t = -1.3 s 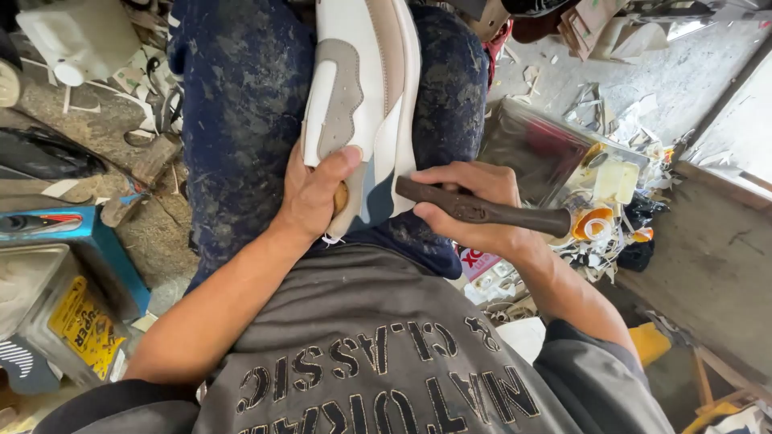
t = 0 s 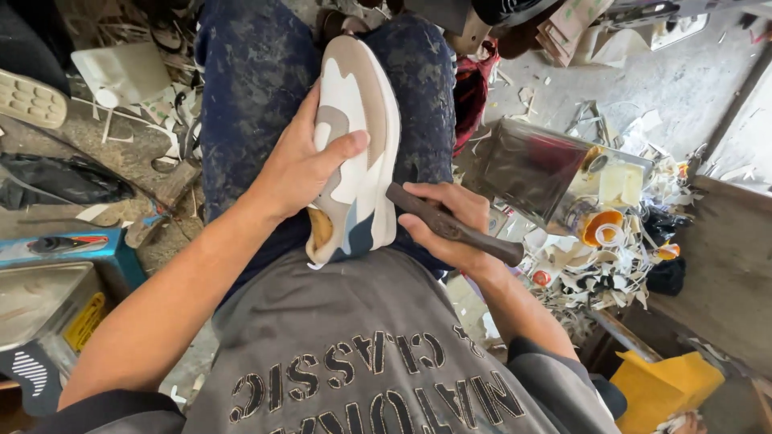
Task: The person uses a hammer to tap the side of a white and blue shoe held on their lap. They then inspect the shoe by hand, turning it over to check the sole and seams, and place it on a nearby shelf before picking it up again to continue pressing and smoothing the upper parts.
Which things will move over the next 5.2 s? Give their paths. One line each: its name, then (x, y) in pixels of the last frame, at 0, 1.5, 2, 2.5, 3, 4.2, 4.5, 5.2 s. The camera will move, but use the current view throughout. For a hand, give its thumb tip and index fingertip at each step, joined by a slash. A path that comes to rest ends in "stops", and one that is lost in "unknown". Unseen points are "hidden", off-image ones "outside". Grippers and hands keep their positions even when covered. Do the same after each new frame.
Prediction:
white and blue sneaker: (355, 151) (363, 143) (361, 147) (364, 146) (370, 146) (373, 130) (371, 130) (382, 117)
cobbler's hammer with wooden handle: (451, 227) (460, 118) (471, 181) (490, 128) (497, 143) (514, 92) (513, 56) (603, 38)
left hand: (363, 133)/(331, 72) (378, 127)/(329, 75) (378, 114)/(332, 67) (386, 111)/(339, 61) (391, 121)/(349, 59) (389, 119)/(364, 56) (392, 118)/(362, 59) (410, 140)/(398, 31)
right hand: (404, 216)/(411, 187) (401, 146)/(403, 142) (416, 168)/(425, 138) (420, 139)/(419, 129) (428, 142)/(428, 122) (439, 99)/(439, 67) (432, 79)/(428, 68) (541, 52)/(512, 43)

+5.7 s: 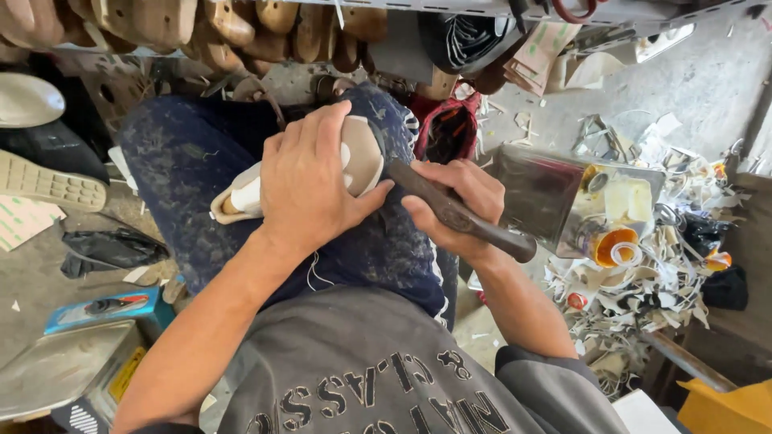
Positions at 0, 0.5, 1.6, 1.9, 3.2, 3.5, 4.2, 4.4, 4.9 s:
white and blue sneaker: (316, 172) (316, 167) (288, 150) (296, 165) (299, 132) (295, 134) (295, 126) (299, 131) (298, 125)
cobbler's hammer with wooden handle: (458, 215) (461, 191) (482, 165) (490, 187) (439, 189) (434, 215) (431, 193) (429, 185) (414, 149)
left hand: (386, 184)/(344, 108) (385, 176)/(348, 100) (402, 192)/(374, 119) (285, 154)/(276, 148) (313, 135)/(273, 116) (327, 142)/(272, 117) (330, 154)/(285, 125) (333, 162)/(289, 131) (336, 169)/(292, 132)
right hand: (407, 200)/(418, 171) (405, 178)/(409, 153) (411, 190)/(406, 175) (429, 185)/(428, 160) (379, 205)/(375, 195) (383, 214)/(378, 189) (377, 196)/(371, 171) (368, 195)/(368, 180) (357, 170)/(356, 163)

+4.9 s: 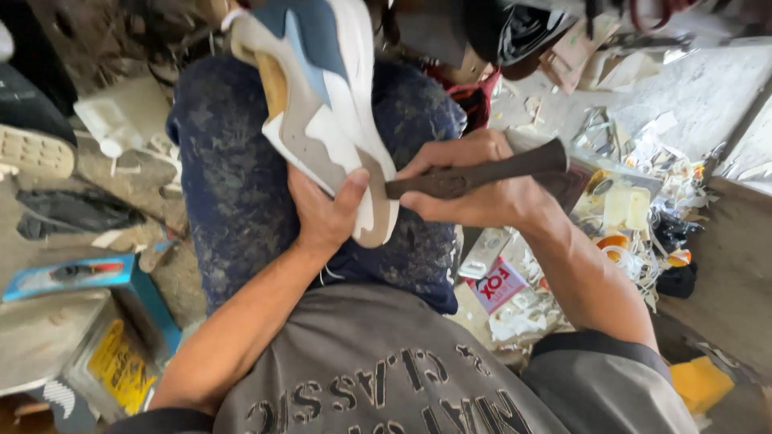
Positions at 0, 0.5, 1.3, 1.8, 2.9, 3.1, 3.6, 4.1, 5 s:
white and blue sneaker: (326, 118) (335, 140) (344, 225) (346, 210) (344, 213) (341, 220) (345, 208) (352, 231) (353, 203)
cobbler's hammer with wooden handle: (470, 176) (469, 238) (469, 266) (451, 262) (433, 258) (441, 220) (437, 248) (474, 234) (464, 187)
left hand: (367, 176)/(316, 124) (370, 188)/(313, 135) (359, 250)/(332, 203) (357, 241)/(334, 198) (349, 246)/(334, 203) (349, 245)/(333, 198) (359, 241)/(336, 198) (342, 209)/(298, 136) (342, 185)/(316, 139)
right hand: (403, 192)/(400, 182) (416, 226)/(412, 198) (410, 269)/(408, 237) (390, 257)/(385, 234) (373, 246)/(369, 223) (370, 239)/(372, 221) (379, 236)/(376, 205) (414, 228)/(417, 196) (387, 199)/(389, 181)

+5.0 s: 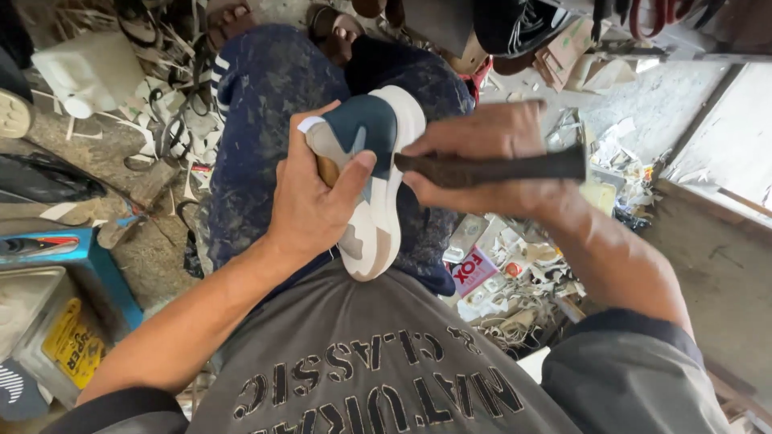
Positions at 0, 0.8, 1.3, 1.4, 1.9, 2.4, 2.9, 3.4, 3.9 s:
white and blue sneaker: (370, 181) (373, 176) (375, 179) (375, 183) (431, 156) (429, 144) (400, 170) (378, 139) (377, 146)
cobbler's hammer with wooden handle: (485, 170) (503, 130) (508, 77) (514, 80) (528, 237) (528, 236) (530, 242) (526, 222) (526, 229)
left hand: (363, 161)/(334, 113) (367, 174)/(340, 119) (374, 171)/(349, 120) (371, 170)/(345, 114) (419, 129)/(416, 133) (433, 132)/(421, 151) (422, 179)/(403, 196) (416, 167)/(396, 190) (414, 198)/(392, 215)
right hand: (408, 178)/(410, 160) (429, 138)/(423, 125) (423, 118)/(422, 116) (434, 116)/(432, 109) (473, 209)/(488, 174) (473, 198)/(479, 172) (459, 237)/(458, 205) (446, 207)/(449, 187) (452, 219)/(451, 190)

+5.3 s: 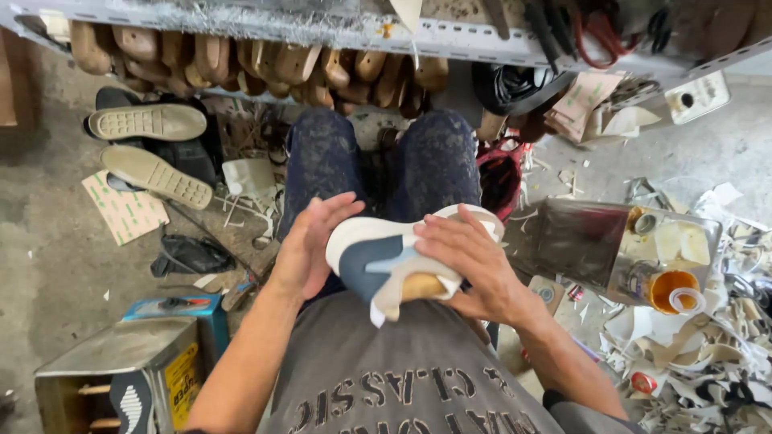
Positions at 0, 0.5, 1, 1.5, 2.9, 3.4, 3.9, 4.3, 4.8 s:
white and blue sneaker: (404, 257) (496, 351) (476, 363) (467, 359) (449, 335) (452, 308) (508, 282) (515, 304) (492, 334)
left hand: (314, 204)/(352, 197) (422, 343)/(470, 313) (410, 352)/(453, 327) (398, 347)/(444, 329) (490, 222)/(551, 220) (465, 207)/(530, 167) (406, 256)/(480, 278) (407, 283)/(488, 258) (438, 300)/(492, 322)
right hand: (425, 301)/(416, 246) (526, 413)/(512, 418) (535, 432)/(508, 402) outside/(489, 401) (492, 280)/(520, 283) (555, 417)/(529, 378) (701, 242)/(644, 248) (765, 330)/(689, 306) (713, 330)/(633, 338)

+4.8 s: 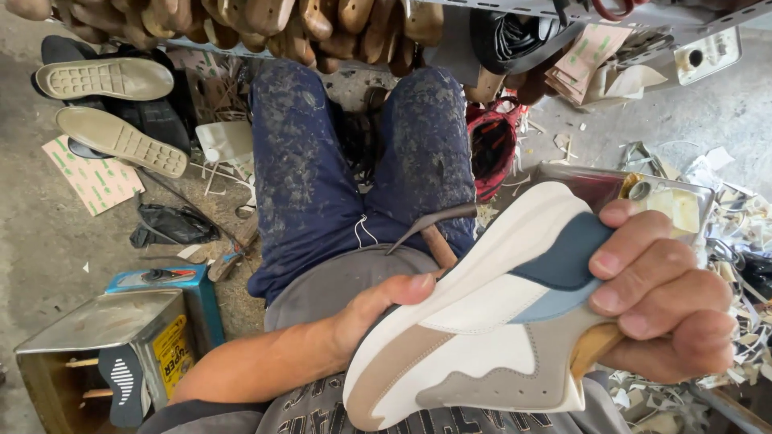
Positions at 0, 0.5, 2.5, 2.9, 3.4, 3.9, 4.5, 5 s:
white and blue sneaker: (482, 316) (467, 313) (419, 298) (416, 293) (389, 173) (393, 159) (376, 153) (365, 169)
cobbler's hammer with wooden handle: (432, 227) (432, 227) (432, 227) (432, 227) (432, 227) (432, 229) (505, 158) (494, 125)
left hand: (427, 279)/(482, 299) (445, 241)/(519, 204) (396, 223)/(464, 212) (376, 215)/(444, 205) (320, 218)/(311, 168) (360, 205)/(352, 161) (350, 204)/(335, 165) (316, 176)/(308, 140)
right hand: (717, 321)/(630, 325) (674, 308)/(596, 322) unknown

